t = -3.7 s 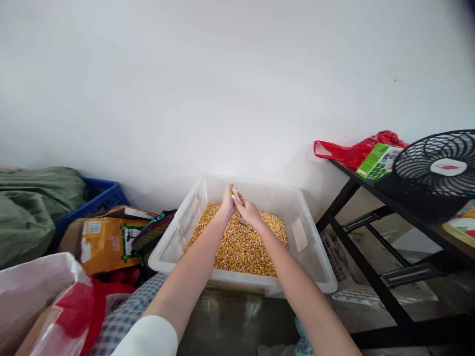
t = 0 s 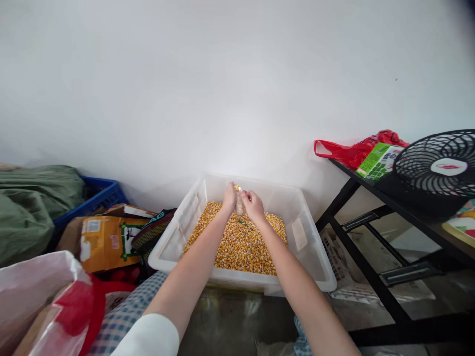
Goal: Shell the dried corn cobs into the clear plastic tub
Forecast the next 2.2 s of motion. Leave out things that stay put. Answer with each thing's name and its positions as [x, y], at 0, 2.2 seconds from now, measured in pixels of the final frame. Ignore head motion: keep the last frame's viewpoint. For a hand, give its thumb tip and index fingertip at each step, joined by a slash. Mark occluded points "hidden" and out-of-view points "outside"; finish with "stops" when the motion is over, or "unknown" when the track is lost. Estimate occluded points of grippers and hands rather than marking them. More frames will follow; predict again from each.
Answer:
right hand: [243, 192]/[243, 200] [259, 194]/[262, 181]

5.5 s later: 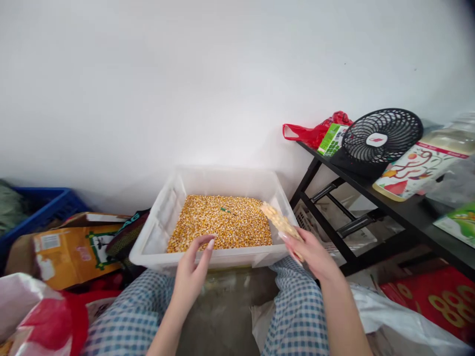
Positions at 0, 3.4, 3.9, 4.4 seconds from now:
sparse orange corn cob with brown silk: hidden hidden [259, 196] [178, 206]

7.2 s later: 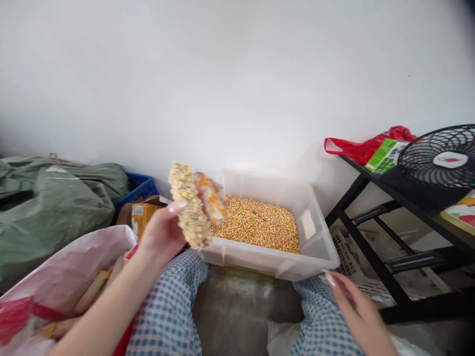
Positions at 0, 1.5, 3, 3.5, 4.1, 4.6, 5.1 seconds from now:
sparse orange corn cob with brown silk: [211, 200] [274, 208] [241, 227] [256, 224] [273, 223] [285, 226] [376, 160]
mottled cob with pale kernels: [190, 206] [243, 205] [226, 220] [236, 220] [237, 225] [245, 226] [237, 252]
left hand: [184, 203]/[198, 195] [267, 226]/[249, 195] [242, 241]/[237, 221] [249, 237]/[239, 213] [253, 241]/[242, 216] [260, 240]/[250, 222] [250, 252]/[244, 239]
right hand: [331, 288]/[327, 278] [285, 218]/[267, 228] [252, 236]/[242, 245] [269, 233]/[254, 243] [279, 235]/[275, 255] [293, 237]/[285, 257] [363, 187]/[371, 170]

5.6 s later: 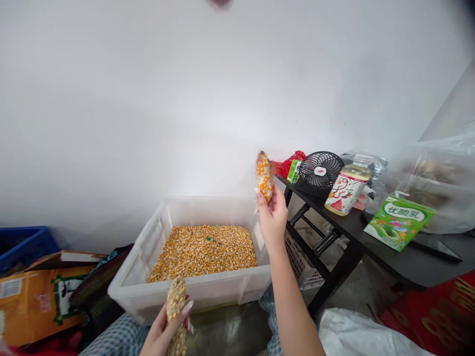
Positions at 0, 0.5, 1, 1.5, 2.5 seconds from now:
sparse orange corn cob with brown silk: [263, 177] [255, 183] [249, 197] [251, 210] [236, 219]
mottled cob with pale kernels: [177, 314] [184, 326] [179, 331] [168, 296] [200, 251]
left hand: [191, 306]/[190, 300] [197, 308]/[196, 315] [198, 320]/[194, 311] [194, 294]/[190, 287] [217, 261]/[218, 220]
right hand: [260, 196]/[267, 182] [251, 203]/[256, 190] [252, 212]/[241, 209] [254, 220]/[234, 216] [242, 236]/[234, 247]

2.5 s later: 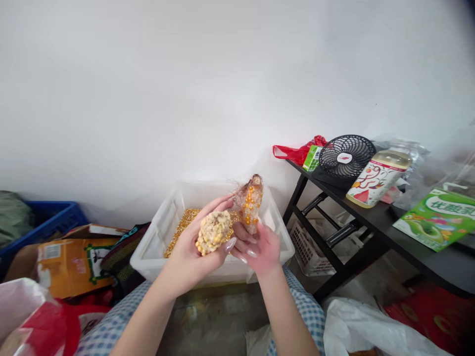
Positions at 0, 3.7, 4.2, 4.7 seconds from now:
left hand: [233, 244]/[233, 202] [88, 344]/[96, 322] [97, 338]/[104, 319] [111, 322]/[114, 306]

